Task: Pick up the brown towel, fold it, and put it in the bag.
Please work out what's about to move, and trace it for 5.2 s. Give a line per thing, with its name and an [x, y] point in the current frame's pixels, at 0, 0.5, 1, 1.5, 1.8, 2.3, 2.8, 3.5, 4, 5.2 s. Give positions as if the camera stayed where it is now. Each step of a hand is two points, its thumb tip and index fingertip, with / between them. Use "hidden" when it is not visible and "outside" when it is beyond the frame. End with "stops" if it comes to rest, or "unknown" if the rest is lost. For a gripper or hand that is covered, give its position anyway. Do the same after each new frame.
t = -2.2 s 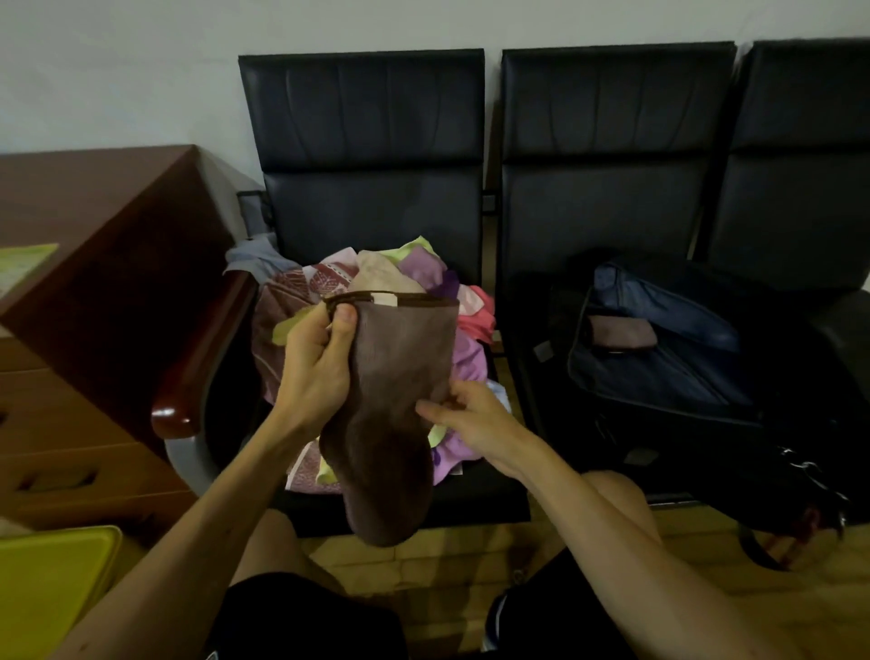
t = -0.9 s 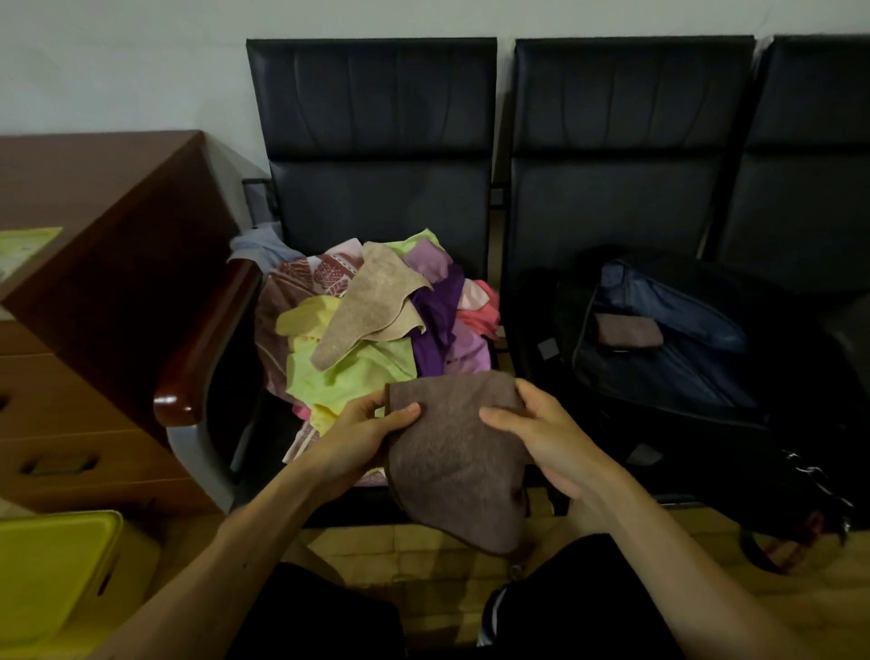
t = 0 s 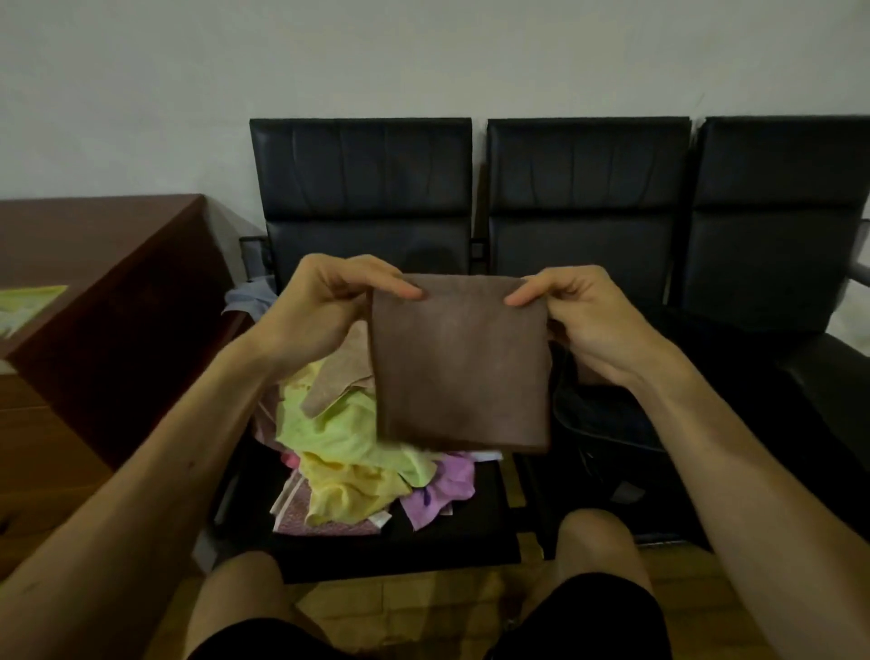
brown towel: [459, 362] [450, 350] [425, 392] [451, 401] [450, 437] [459, 478] [497, 488] [556, 465] [621, 401] [608, 360]
left hand: [383, 306]/[416, 291] [382, 289]/[408, 265] [372, 314]/[413, 317] [433, 384]/[430, 357] [430, 426]/[436, 401] [434, 467]/[438, 458] [439, 494]/[456, 484] [498, 441]/[525, 446] [596, 407]/[603, 388] [596, 356]/[590, 353]
right hand: [518, 302]/[504, 305] [522, 296]/[509, 274] [466, 379]/[467, 351] [476, 363]/[478, 350] [475, 416]/[473, 392] [482, 481]/[481, 447] [545, 483]/[544, 478] [581, 467]/[597, 436] [644, 402]/[675, 383] [621, 359]/[635, 354]

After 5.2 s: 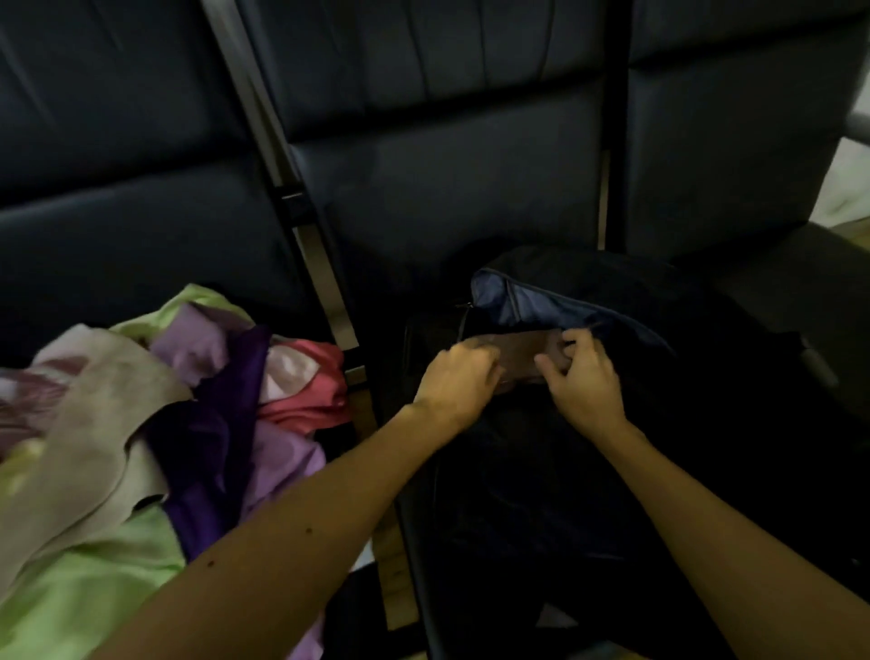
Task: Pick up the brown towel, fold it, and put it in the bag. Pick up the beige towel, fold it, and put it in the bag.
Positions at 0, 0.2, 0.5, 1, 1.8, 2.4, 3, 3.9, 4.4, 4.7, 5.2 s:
beige towel: [79, 442] [79, 442] [79, 442] [90, 441] outside outside outside outside outside outside outside
left hand: [497, 368]/[490, 359] [414, 447]/[413, 443] outside [3, 595]/outside outside unknown
right hand: [538, 358]/[561, 341] [461, 450]/[467, 439] outside [15, 599]/[8, 561] outside unknown

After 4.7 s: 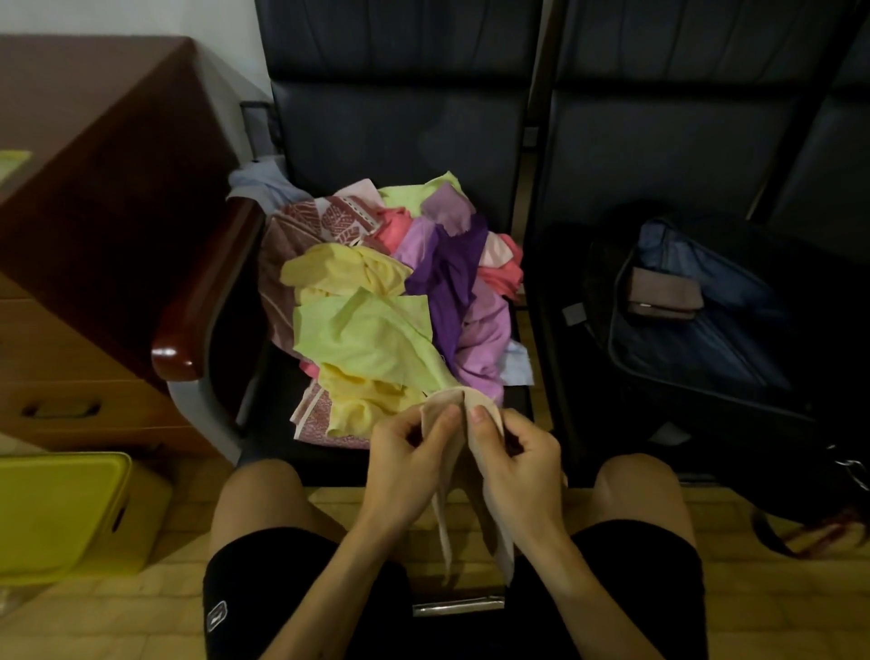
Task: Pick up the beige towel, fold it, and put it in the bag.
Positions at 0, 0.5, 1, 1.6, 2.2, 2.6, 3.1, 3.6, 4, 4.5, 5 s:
beige towel: [464, 460] [454, 454] [454, 446] [476, 442] [464, 439] [460, 450] [507, 451] [492, 478] [484, 502] [536, 419] [531, 410]
left hand: [451, 403]/[468, 414] [466, 402]/[480, 397] [450, 381]/[466, 395] [438, 352]/[460, 371] [434, 346]/[442, 373] [413, 324]/[437, 355] [476, 412]/[487, 408] [458, 410]/[457, 415] [442, 461]/[453, 460] [449, 315]/[495, 313] [440, 299]/[501, 309]
right hand: [475, 408]/[464, 432] [467, 409]/[438, 409] [487, 414]/[470, 405] [539, 365]/[529, 378] [518, 399]/[501, 383] [471, 459]/[470, 441] [518, 401]/[498, 391] [519, 427]/[507, 414] [515, 460]/[508, 459] [616, 321]/[619, 338] [653, 328]/[569, 343]

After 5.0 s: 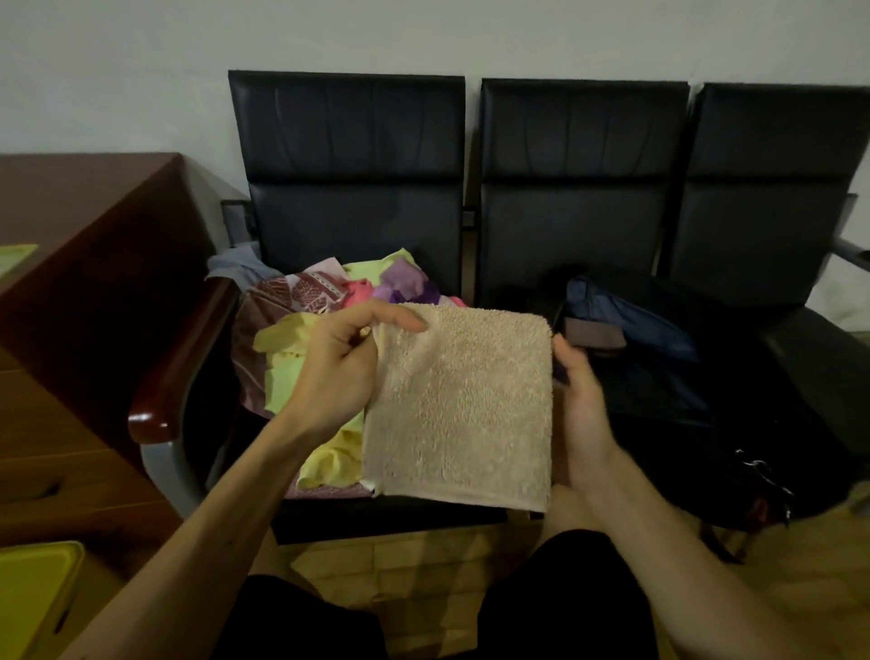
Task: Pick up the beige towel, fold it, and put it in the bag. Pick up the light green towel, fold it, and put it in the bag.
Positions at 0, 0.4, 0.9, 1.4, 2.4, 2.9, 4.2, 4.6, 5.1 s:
beige towel: [459, 406] [446, 402] [444, 456] [480, 467] [577, 420] [618, 356] [596, 330] stops
light green towel: [285, 380] [285, 380] [285, 380] [285, 380] [285, 380] [285, 380] [285, 380] [285, 380] [331, 298]
left hand: [386, 330]/[426, 327] [365, 334]/[422, 358] [422, 441]/[433, 422] [420, 458]/[448, 448] [545, 408]/[544, 386] [599, 358]/[596, 344] [532, 293]/[529, 293] [388, 413]/[383, 411] [407, 442]/[402, 413]
right hand: [539, 337]/[482, 354] [470, 387]/[464, 365] [473, 437]/[465, 423] [528, 461]/[510, 448] [602, 438]/[623, 402] [638, 362]/[658, 342] [575, 319]/[574, 310] [413, 426]/[411, 417] [403, 420]/[404, 421]

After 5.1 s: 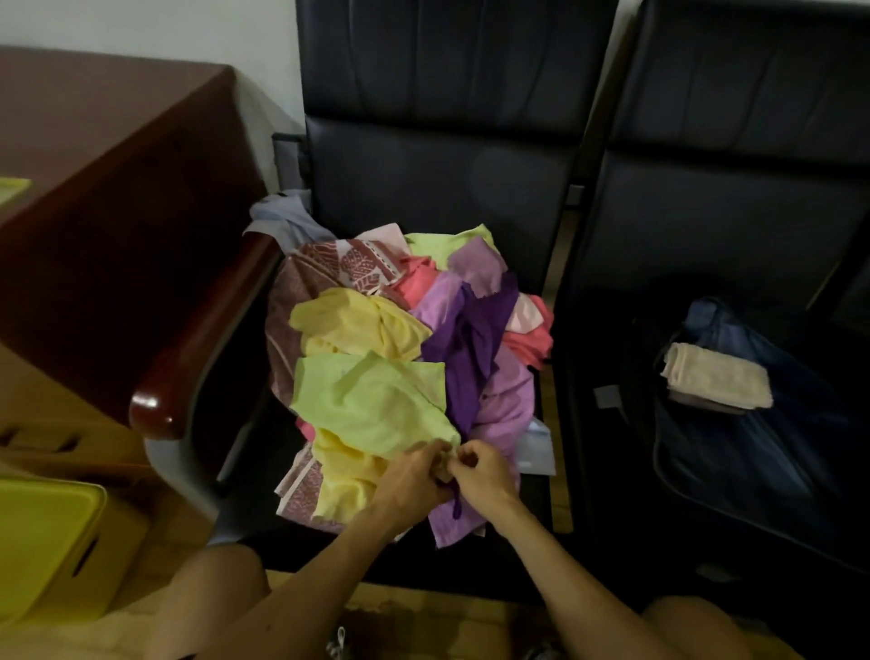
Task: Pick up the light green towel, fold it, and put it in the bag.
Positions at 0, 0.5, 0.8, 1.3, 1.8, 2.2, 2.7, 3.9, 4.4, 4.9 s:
light green towel: [374, 401] [360, 393] [432, 389] [452, 391] [566, 540] [481, 539] [544, 566] [492, 655] outside [498, 551]
left hand: [450, 490]/[449, 447] [417, 404]/[425, 391] [403, 301]/[419, 311] [401, 105]/[470, 193] [591, 444]/[577, 414] [493, 444]/[498, 481] [407, 536]/[411, 492] [511, 571]/[535, 608] [511, 573]/[524, 577] [458, 530]/[443, 546]
right hand: [449, 459]/[450, 461] [448, 409]/[456, 420] [438, 345]/[468, 335] [549, 276]/[611, 283] [542, 532]/[642, 447] [583, 620]/[589, 584] [782, 591]/[711, 513] [512, 618]/[515, 609] outside/[502, 610] [569, 521]/[559, 526]

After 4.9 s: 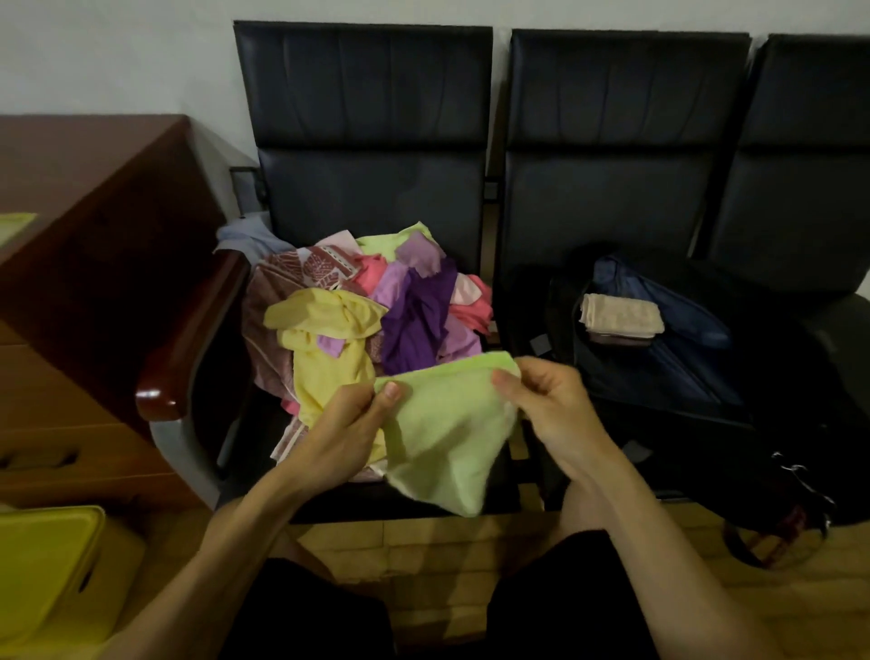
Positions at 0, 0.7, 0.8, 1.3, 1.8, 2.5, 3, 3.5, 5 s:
light green towel: [449, 429] [442, 435] [422, 438] [452, 476] [447, 490] [467, 305] [480, 354] [492, 400] [704, 422]
left hand: [405, 376]/[403, 414] [391, 341]/[419, 366] [388, 338]/[412, 370] [392, 409]/[443, 413] [422, 462]/[428, 465] [392, 263]/[392, 244] [388, 241]/[418, 244] [413, 290]/[449, 307] [639, 384]/[664, 377]
right hand: [485, 377]/[481, 387] [462, 420]/[450, 393] [428, 468]/[427, 444] [457, 432]/[445, 413] [467, 470]/[462, 461] [545, 250]/[527, 233] [579, 248]/[568, 222] [635, 302]/[513, 319] [759, 424]/[787, 420]

